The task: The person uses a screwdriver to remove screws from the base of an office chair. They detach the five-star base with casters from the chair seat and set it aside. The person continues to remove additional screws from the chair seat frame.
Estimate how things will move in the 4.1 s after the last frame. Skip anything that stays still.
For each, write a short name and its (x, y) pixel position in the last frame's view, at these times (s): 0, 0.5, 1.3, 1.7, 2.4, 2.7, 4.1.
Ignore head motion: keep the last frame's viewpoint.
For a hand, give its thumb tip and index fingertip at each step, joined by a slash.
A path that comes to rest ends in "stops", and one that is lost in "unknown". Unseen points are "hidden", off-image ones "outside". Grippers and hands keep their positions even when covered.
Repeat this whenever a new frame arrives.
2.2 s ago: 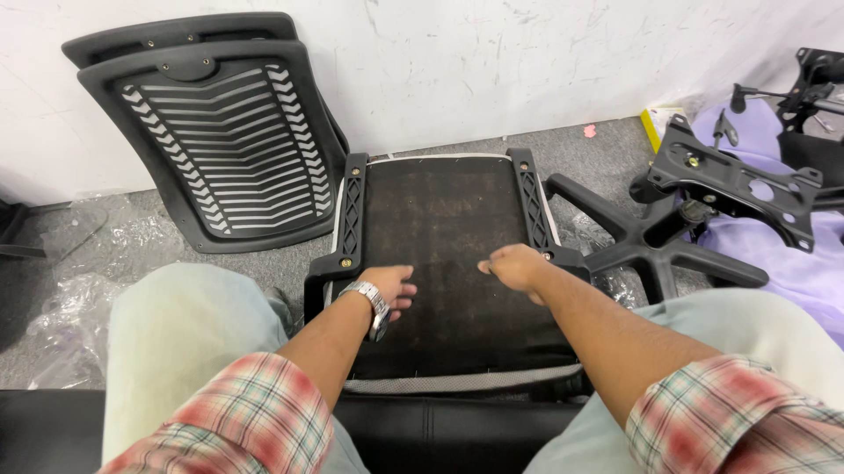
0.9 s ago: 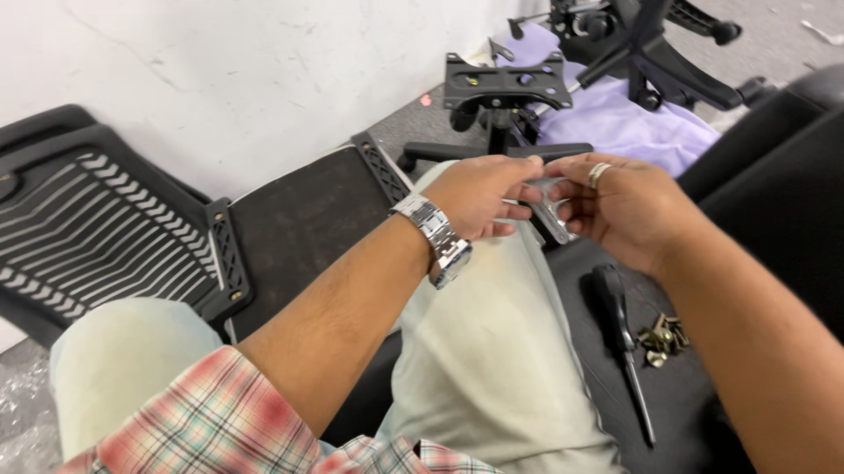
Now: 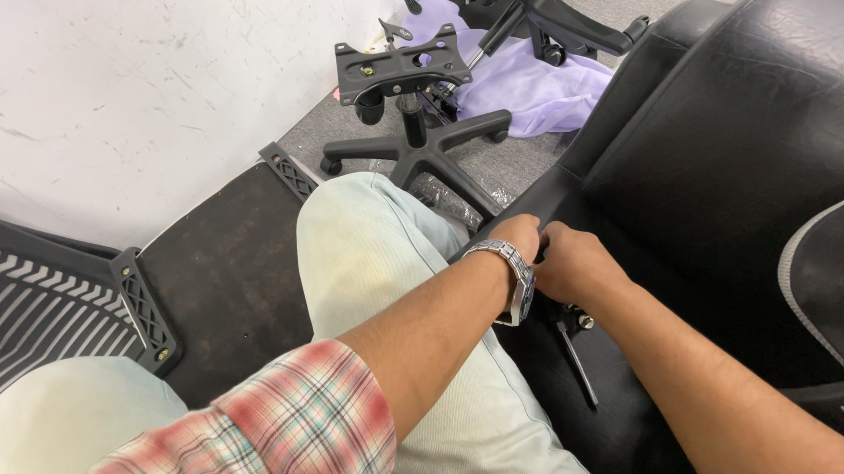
black-handled screwdriver: (566, 337) (557, 286) (285, 207) (292, 238) (416, 297) (436, 285) (279, 247)
black chair seat with armrests: (227, 283) (227, 283) (227, 283) (227, 283) (290, 308) (296, 308) (242, 318)
left hand: (533, 216)/(534, 231) (533, 195)/(535, 213) (267, 147)/(329, 163) (243, 323)/(275, 325) (254, 414)/(254, 441) (248, 404)/(262, 423) (266, 292)/(276, 294)
right hand: (525, 275)/(548, 244) (527, 221)/(547, 223) (305, 121)/(329, 123) (300, 177)/(316, 174) (394, 256)/(413, 264) (400, 279)/(416, 278) (270, 247)/(294, 244)

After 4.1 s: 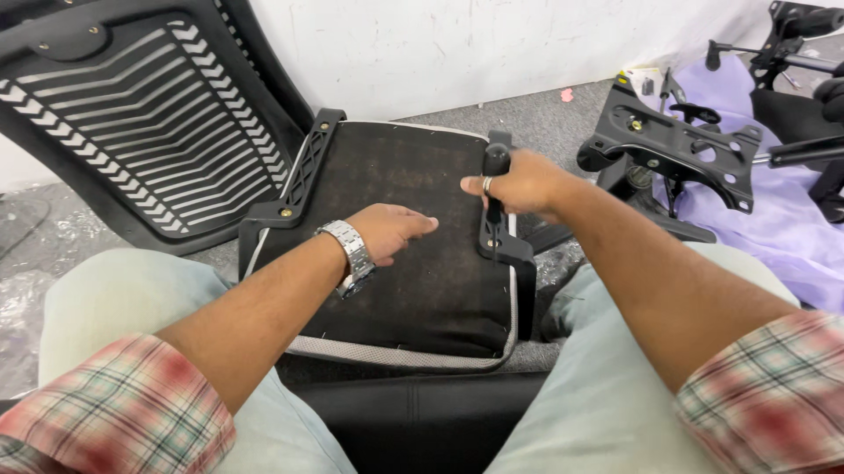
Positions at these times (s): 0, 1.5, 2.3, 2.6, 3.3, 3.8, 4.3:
black-handled screwdriver: (494, 198) (503, 179) (510, 174) (512, 171) (509, 173) (499, 173) (497, 170)
brass screw: (491, 244) (507, 236) (511, 234) stops
left hand: (431, 222)/(427, 226) (505, 205)/(491, 202) (511, 204)/(498, 194) (512, 202)/(499, 196) (511, 203)/(499, 196) (506, 204)/(497, 195) (501, 202)/(497, 200)
right hand: (465, 186)/(482, 196) (487, 190)/(501, 170) (501, 186)/(502, 164) (502, 183)/(505, 165) (499, 185)/(503, 164) (483, 185)/(500, 166) (481, 179)/(504, 166)

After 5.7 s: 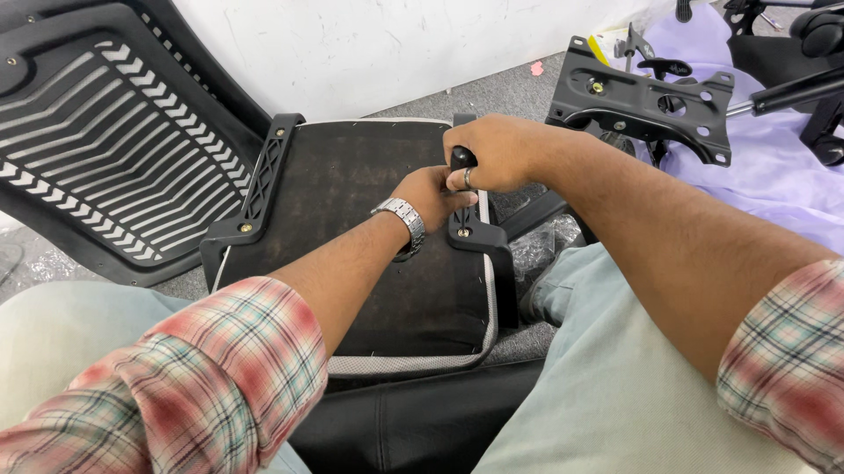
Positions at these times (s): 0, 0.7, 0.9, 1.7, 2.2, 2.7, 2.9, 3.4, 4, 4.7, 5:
right hand: (452, 188)/(470, 172) (450, 185)/(489, 193) (461, 191)/(483, 202) (463, 182)/(478, 161) (444, 171)/(492, 174) (447, 168)/(474, 158) (442, 163)/(492, 162) (466, 177)/(469, 152) (466, 173)/(464, 149) (458, 164)/(463, 154) (452, 172)/(461, 152)

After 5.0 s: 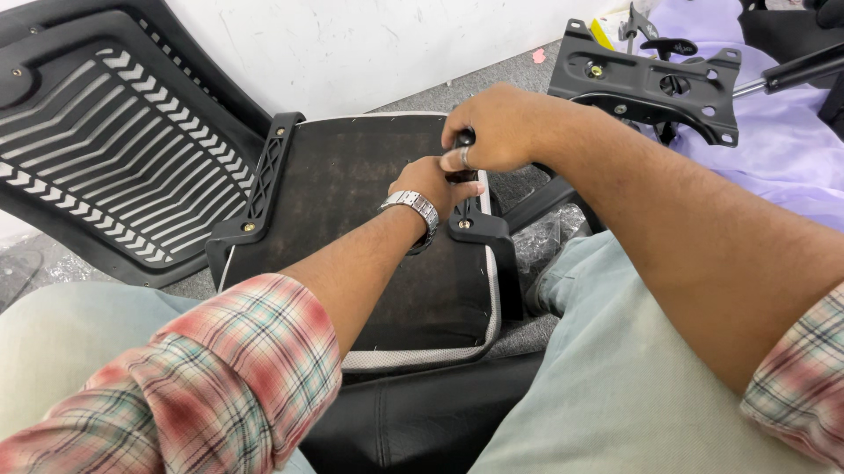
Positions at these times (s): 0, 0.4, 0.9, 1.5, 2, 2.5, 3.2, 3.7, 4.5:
right hand: (451, 168)/(460, 149) (459, 172)/(468, 150) (445, 164)/(482, 139) (447, 164)/(465, 132) (469, 160)/(461, 135) (452, 159)/(478, 129) (452, 157)/(480, 132) (451, 156)/(464, 126) (454, 155)/(473, 127)

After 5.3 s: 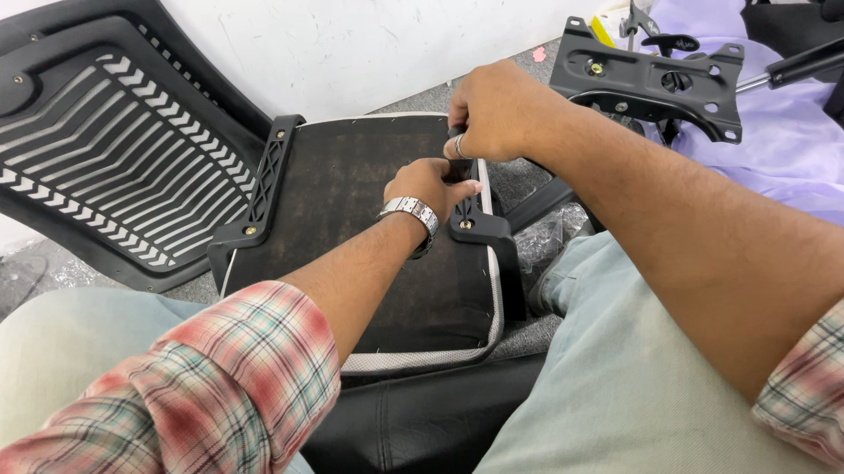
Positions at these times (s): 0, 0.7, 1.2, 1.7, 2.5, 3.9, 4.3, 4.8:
right hand: (457, 155)/(466, 130) (458, 159)/(460, 135) (453, 158)/(478, 140) (446, 157)/(474, 132) (452, 164)/(485, 143) (457, 156)/(476, 138) (444, 161)/(463, 135) (475, 165)/(457, 154)

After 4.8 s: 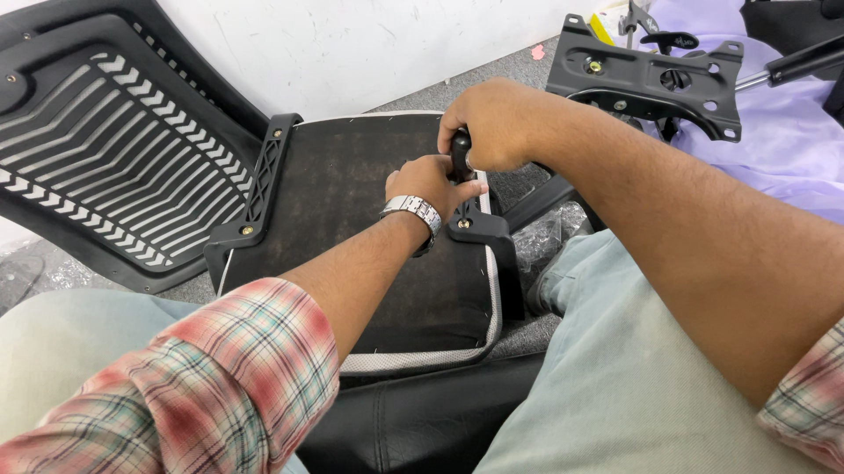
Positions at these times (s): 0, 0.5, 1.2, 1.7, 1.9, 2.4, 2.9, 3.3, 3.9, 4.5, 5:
right hand: (474, 164)/(456, 153) (456, 158)/(463, 142) (456, 165)/(461, 140) (436, 153)/(471, 132) (444, 159)/(465, 134) (433, 154)/(458, 131) (461, 167)/(444, 152) (444, 157)/(470, 133) (443, 149)/(470, 130) (440, 160)/(453, 129) (452, 161)/(443, 137)

